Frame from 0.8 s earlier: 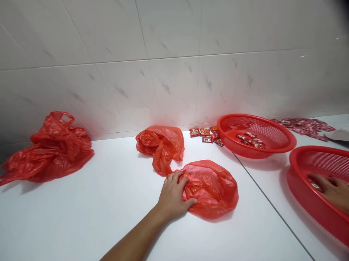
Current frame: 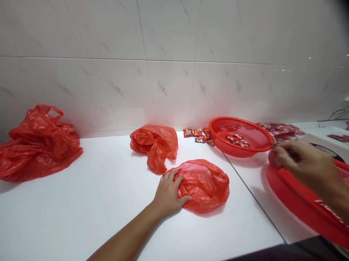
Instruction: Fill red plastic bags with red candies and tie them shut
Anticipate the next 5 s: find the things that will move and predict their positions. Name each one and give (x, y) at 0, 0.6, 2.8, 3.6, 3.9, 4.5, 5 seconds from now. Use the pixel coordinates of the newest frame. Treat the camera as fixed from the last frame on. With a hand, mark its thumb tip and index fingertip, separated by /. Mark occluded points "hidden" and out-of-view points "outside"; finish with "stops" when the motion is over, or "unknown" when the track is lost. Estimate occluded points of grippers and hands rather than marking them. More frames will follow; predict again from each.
red plastic bag: (199, 186) (199, 181) (196, 182) (185, 180) (185, 179) (187, 177) (189, 175)
handful of red wrapped candies: (278, 154) (187, 174) (192, 183) (185, 177) (185, 177) (184, 181) (184, 179)
long red candy packet: (329, 210) (329, 210) (268, 203) hidden hidden hidden hidden
left hand: (190, 199)/(185, 179) (183, 192)/(178, 172) (188, 199)/(194, 179) (179, 181)/(181, 181) (176, 178)/(179, 179) (169, 180)/(180, 173) (170, 183)/(179, 181)
right hand: (275, 152)/(275, 156) (183, 184)/(183, 185) (263, 202)/(257, 197) (197, 166)/(192, 160) (198, 165)/(194, 161) (193, 179)/(190, 175) (190, 195)/(191, 200)

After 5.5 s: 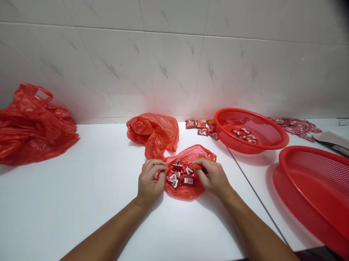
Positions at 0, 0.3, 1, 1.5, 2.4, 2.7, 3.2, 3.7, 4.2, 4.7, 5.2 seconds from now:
red plastic bag: (187, 172) (185, 173) (185, 173) (185, 174) (188, 173) (182, 156) (186, 153) (189, 159) (185, 172) (199, 159) (199, 158)
handful of red wrapped candies: (182, 175) (181, 176) (183, 174) (181, 175) (181, 177) (173, 157) hidden hidden hidden hidden hidden
left hand: (161, 170)/(167, 171) (158, 167)/(163, 166) (159, 166)/(153, 163) (150, 166)/(151, 161) (146, 152)/(150, 153) (153, 106)/(156, 99) (157, 121)/(165, 110) (173, 127)/(181, 120) (182, 132)/(188, 127) (179, 130)/(181, 133) (179, 133)/(178, 139)
right hand: (197, 168)/(191, 167) (195, 161)/(195, 168) (209, 152)/(216, 149) (210, 151)/(218, 158) (202, 149)/(205, 153) (205, 142)/(213, 151) (199, 117)/(192, 110) (177, 126)/(177, 137) (173, 155)/(188, 158) (183, 123)/(182, 141) (187, 148)/(175, 129)

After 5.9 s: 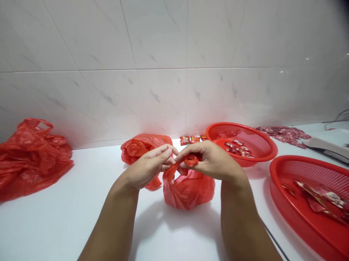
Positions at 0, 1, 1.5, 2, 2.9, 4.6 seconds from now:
red plastic bag: (188, 187) (175, 181) (189, 159) (186, 175) (205, 243) hidden
red plastic bag: (154, 182) (154, 182) (154, 182) (154, 182) (154, 182) (143, 181)
left hand: (175, 151)/(179, 156) (167, 148)/(166, 149) (165, 150)/(163, 153) unknown
right hand: (182, 167)/(174, 164) (178, 146)/(177, 149) (204, 149)/(204, 157) (190, 154)/(192, 170) (191, 145)/(191, 150) (154, 180)/(160, 179)

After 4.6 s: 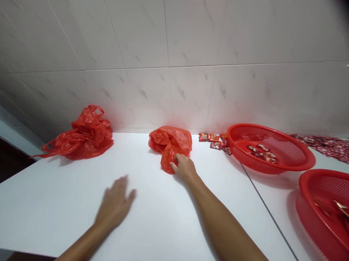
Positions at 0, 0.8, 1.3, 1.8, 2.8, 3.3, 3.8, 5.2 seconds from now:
red plastic bag: (171, 157) (182, 161) (195, 157) (211, 155) (191, 159) (197, 158) (204, 148) (212, 152)
left hand: (144, 184)/(139, 174) (184, 162)/(178, 153) (189, 169)/(187, 155) (184, 160)/(181, 152) (178, 169)/(184, 156) (198, 187)/(206, 186) (192, 168)/(191, 157) (183, 163)/(186, 164)
right hand: (173, 163)/(178, 163) (182, 168)/(180, 162) (196, 159)/(197, 157) (215, 153)/(209, 157) (196, 171)/(193, 154) (205, 158)/(204, 157) (198, 164)/(201, 150) (222, 157)/(222, 150)

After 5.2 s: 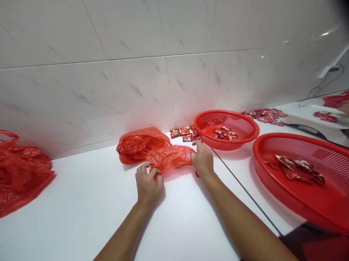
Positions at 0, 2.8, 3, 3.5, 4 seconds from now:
red plastic bag: (172, 159) (176, 178) (175, 180) (177, 177) (176, 167)
left hand: (157, 174)/(160, 174) (168, 174)/(163, 176) (170, 177)/(162, 182) (173, 181)/(167, 184) (176, 182)/(177, 172)
right hand: (194, 153)/(193, 146) (189, 194)/(175, 172) (187, 183)/(178, 176) (184, 186)/(181, 156) (184, 171)/(181, 159)

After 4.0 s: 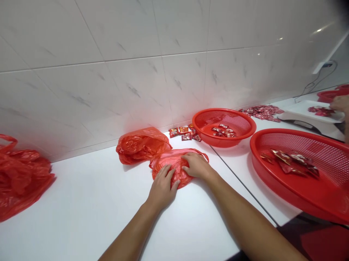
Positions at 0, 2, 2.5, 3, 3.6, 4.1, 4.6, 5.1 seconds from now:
red plastic bag: (176, 166) (192, 192) (191, 191) (190, 189) (184, 192) (183, 191) (183, 194) (185, 194)
handful of red wrapped candies: (292, 163) hidden (274, 150) (293, 114) (188, 160) (188, 162) (188, 163) (190, 165)
left hand: (176, 181)/(176, 171) (179, 201)/(177, 179) (178, 199)/(177, 178) (178, 200)/(175, 178) (180, 204)/(168, 174) (181, 202)/(167, 171) (181, 202)/(165, 172) (179, 200)/(164, 171)

